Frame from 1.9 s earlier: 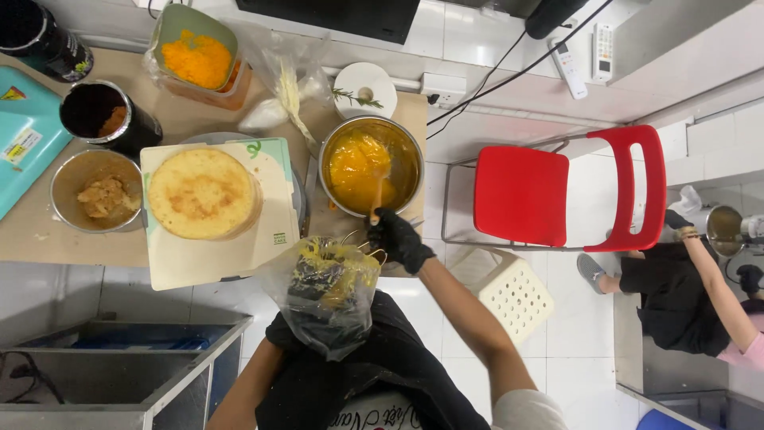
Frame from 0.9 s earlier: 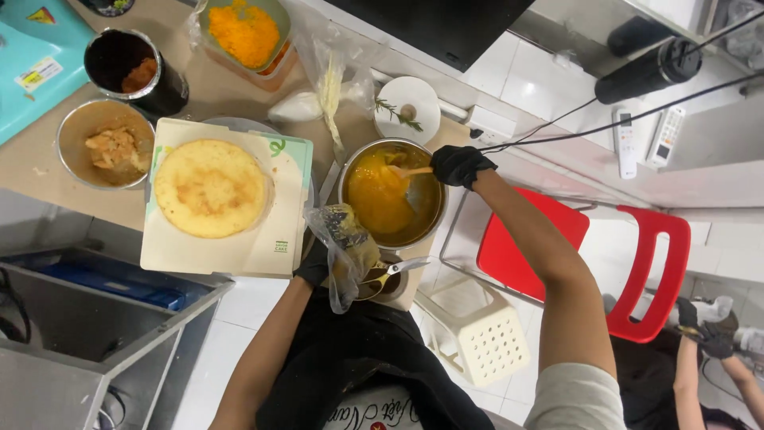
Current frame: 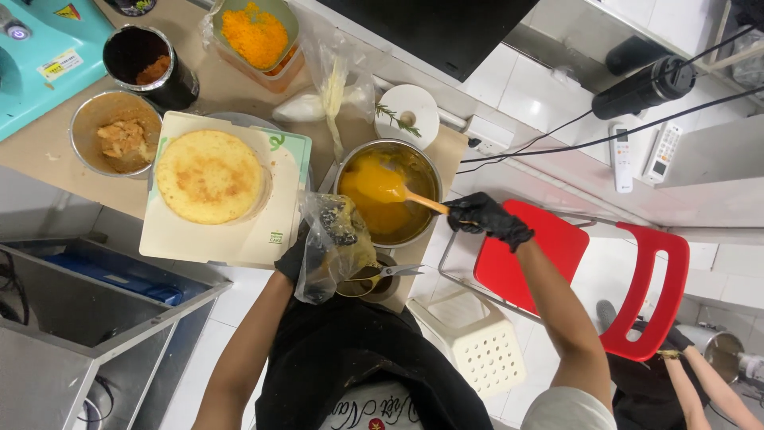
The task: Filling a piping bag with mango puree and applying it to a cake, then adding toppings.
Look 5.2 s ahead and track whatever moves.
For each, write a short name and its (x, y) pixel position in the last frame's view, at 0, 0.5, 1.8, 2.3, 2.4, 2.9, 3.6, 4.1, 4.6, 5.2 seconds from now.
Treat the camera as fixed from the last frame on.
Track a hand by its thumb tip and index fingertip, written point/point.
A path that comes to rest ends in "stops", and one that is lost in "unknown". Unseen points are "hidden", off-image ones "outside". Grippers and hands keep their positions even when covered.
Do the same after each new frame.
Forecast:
orange-handled spatula: (408, 195) (423, 235) (379, 211) (405, 202) (414, 212) (420, 251) (425, 194) (380, 222) (421, 221) (438, 277)
clear piping bag for mango puree: (333, 242) (381, 240) (326, 249) (321, 243) (329, 234) (396, 245) (331, 254) (324, 253) (333, 247) (396, 236)
left hand: (332, 219)/(339, 205) (381, 223)/(397, 216) (326, 222)/(335, 218) (319, 218)/(335, 208) (337, 220)/(347, 201) (400, 245)/(403, 217) (333, 230)/(345, 219) (323, 229)/(335, 222) (325, 218)/(350, 208) (399, 234)/(401, 202)
right hand: (454, 216)/(444, 213) (459, 233)/(452, 224) (400, 216)/(397, 220) (450, 230)/(441, 224) (469, 234)/(460, 224) (448, 260)/(450, 254) (453, 207)/(454, 206) (403, 235)/(399, 240) (466, 243)/(456, 241) (507, 295)/(485, 253)

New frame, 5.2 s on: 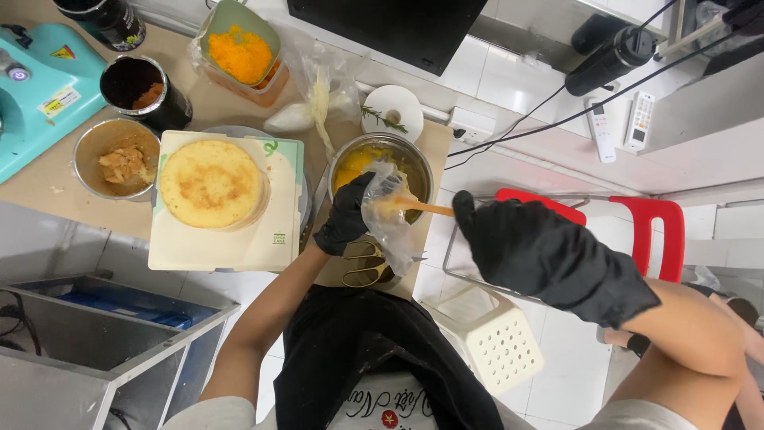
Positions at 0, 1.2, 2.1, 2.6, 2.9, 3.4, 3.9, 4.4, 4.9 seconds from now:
orange-handled spatula: (418, 207) (401, 205) stops
clear piping bag for mango puree: (389, 211) (356, 183) (423, 160) (419, 162) (445, 146) (452, 152) (443, 161) (433, 180) (281, 182)
round sponge cake: (211, 183) (211, 183) (211, 183) (211, 183) (211, 183) (211, 183) (211, 183) (221, 176) (227, 184)
left hand: (392, 209)/(389, 178) (336, 159)/(353, 138) (385, 135)/(404, 120) (410, 144)/(425, 132) (399, 173)/(408, 144) (422, 191)/(409, 135) (308, 270)/(309, 258) (218, 255)/(232, 246) (182, 252)/(231, 240)
right hand: (493, 229)/(465, 191) (410, 201)/(402, 193) (416, 175)/(417, 157) (410, 154)/(407, 139) (449, 107)/(443, 116) (461, 128)/(443, 140) (433, 146)/(422, 163) (454, 162)/(441, 158) (301, 147)/(289, 174)

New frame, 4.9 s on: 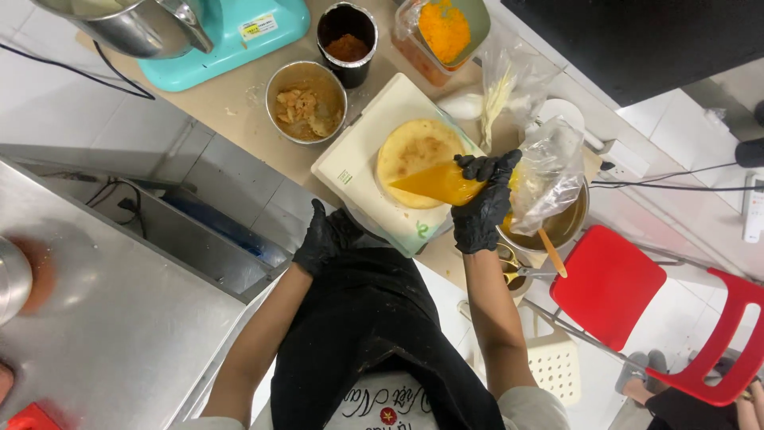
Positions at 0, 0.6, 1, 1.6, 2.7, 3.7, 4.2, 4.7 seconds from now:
clear piping bag for mango puree: (477, 182) (476, 156) (475, 155) (473, 159) (477, 158) (476, 157) (478, 161) (478, 166)
round sponge cake: (420, 161) (429, 155) (429, 153) (428, 148) (427, 149) (428, 143) (428, 151) (423, 150)
cream and green cutting board: (402, 165) (418, 153) (425, 160) (419, 163) (416, 149) (408, 156) (419, 149) (415, 158)
round grey cake turntable: (406, 170) (414, 162) (418, 155) stops
left hand: (312, 197)/(354, 203) (311, 200)/(353, 198) (330, 204)/(369, 205) (336, 205)/(374, 207) (315, 200)/(354, 194) (305, 197)/(347, 185) (307, 197)/(348, 186) (310, 201)/(351, 191)
right hand: (519, 158)/(489, 178) (501, 126)/(471, 158) (499, 125)/(469, 162) (494, 130)/(467, 169) (502, 132)/(472, 168) (502, 127)/(475, 166) (501, 133)/(475, 172) (497, 136)/(473, 172)

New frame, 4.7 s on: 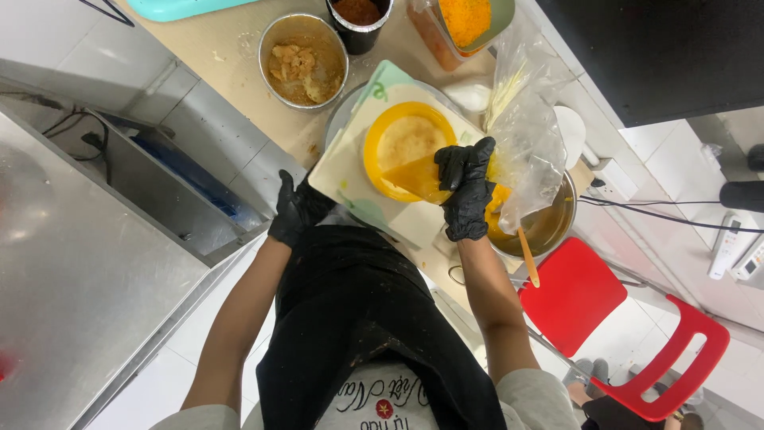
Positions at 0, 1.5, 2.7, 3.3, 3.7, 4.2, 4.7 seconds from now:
clear piping bag for mango puree: (466, 172) (473, 171) (479, 173) (481, 168) stops
left hand: (283, 170)/(329, 168) (301, 171)/(338, 172) (276, 158)/(320, 152) (299, 169)/(338, 169) (292, 168)/(330, 166) (295, 169)/(336, 167) (298, 170)/(330, 168)
right hand: (491, 145)/(459, 177) (498, 144)/(464, 177) (502, 147)/(471, 176) (503, 142)/(473, 173) (507, 141)/(479, 167) stops

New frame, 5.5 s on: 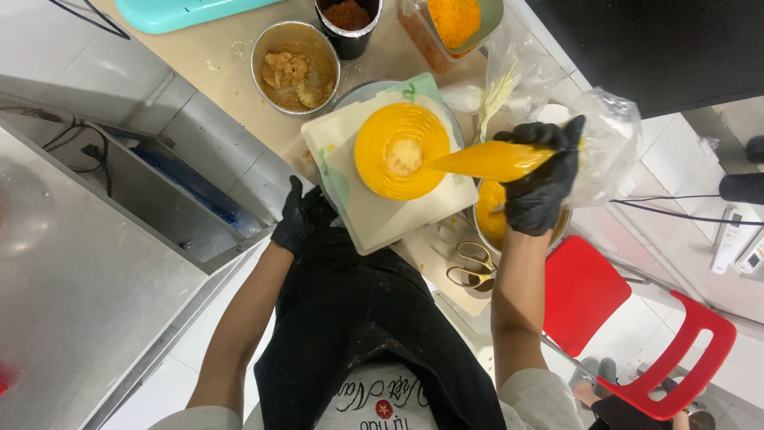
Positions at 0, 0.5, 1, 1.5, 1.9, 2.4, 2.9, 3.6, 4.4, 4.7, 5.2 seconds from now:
clear piping bag for mango puree: (531, 156) (518, 159) (492, 141) (479, 142) (478, 150) (477, 155) (485, 157) (494, 154) (498, 147) (495, 143) (490, 143)
left hand: (294, 175)/(333, 180) (297, 177)/(331, 184) (313, 188)/(346, 195) (280, 174)/(324, 175) (304, 177)/(345, 188) (312, 178)/(345, 184) (306, 176)/(341, 178) (278, 162)/(323, 163) (301, 173)/(339, 184) (275, 167)/(323, 166) (283, 171)/(326, 177)
right hand: (592, 124)/(560, 150) (542, 144)/(507, 156) (505, 124)/(474, 142) (484, 120)/(453, 146) (485, 129)/(453, 156) (486, 134)/(459, 159) (494, 137)/(463, 163) (501, 135)/(476, 158) (504, 128)/(476, 153) (499, 125)/(469, 148) (497, 130)/(465, 148)

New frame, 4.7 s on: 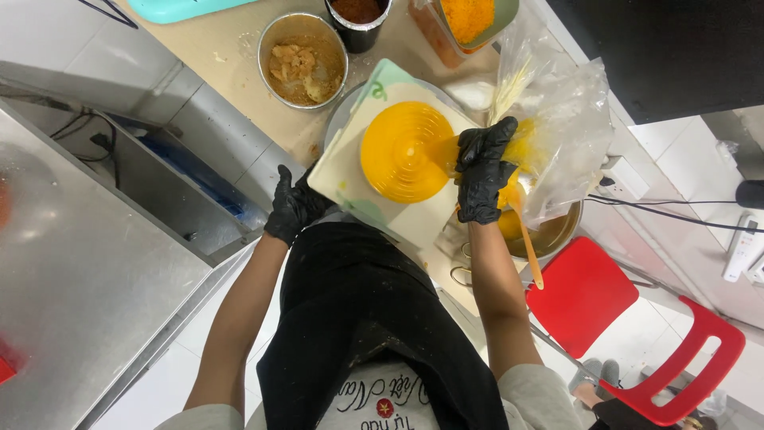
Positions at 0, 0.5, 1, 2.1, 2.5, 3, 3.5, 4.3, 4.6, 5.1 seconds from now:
clear piping bag for mango puree: (504, 146) (499, 146) (575, 171) (518, 179) (472, 153) (469, 171) (594, 238) (564, 306) (559, 291) (646, 279)
round sponge cake: (408, 150) (410, 146) (414, 152) (404, 150) (405, 154) (403, 150) (405, 143) (398, 136) stops
cream and green cutting board: (400, 154) (386, 153) (399, 146) (392, 160) (397, 158) (391, 163) (386, 151) (391, 146) (390, 144) (385, 145)
left hand: (280, 164)/(328, 164) (289, 168)/(332, 175) (284, 160)/(329, 161) (300, 169)/(342, 180) (332, 191)/(355, 191) (280, 164)/(327, 169) (296, 166)/(331, 173) (314, 146)/(340, 156) (315, 146)/(340, 159) (294, 152)/(330, 164)
right hand: (509, 128)/(476, 151) (506, 132)/(472, 150) (608, 153)/(583, 159) (542, 162)/(504, 191) (461, 138)/(429, 171) (453, 156)/(429, 186) (621, 230)/(607, 231) (590, 306)/(554, 301) (560, 271)/(540, 278) (670, 274)/(655, 258)

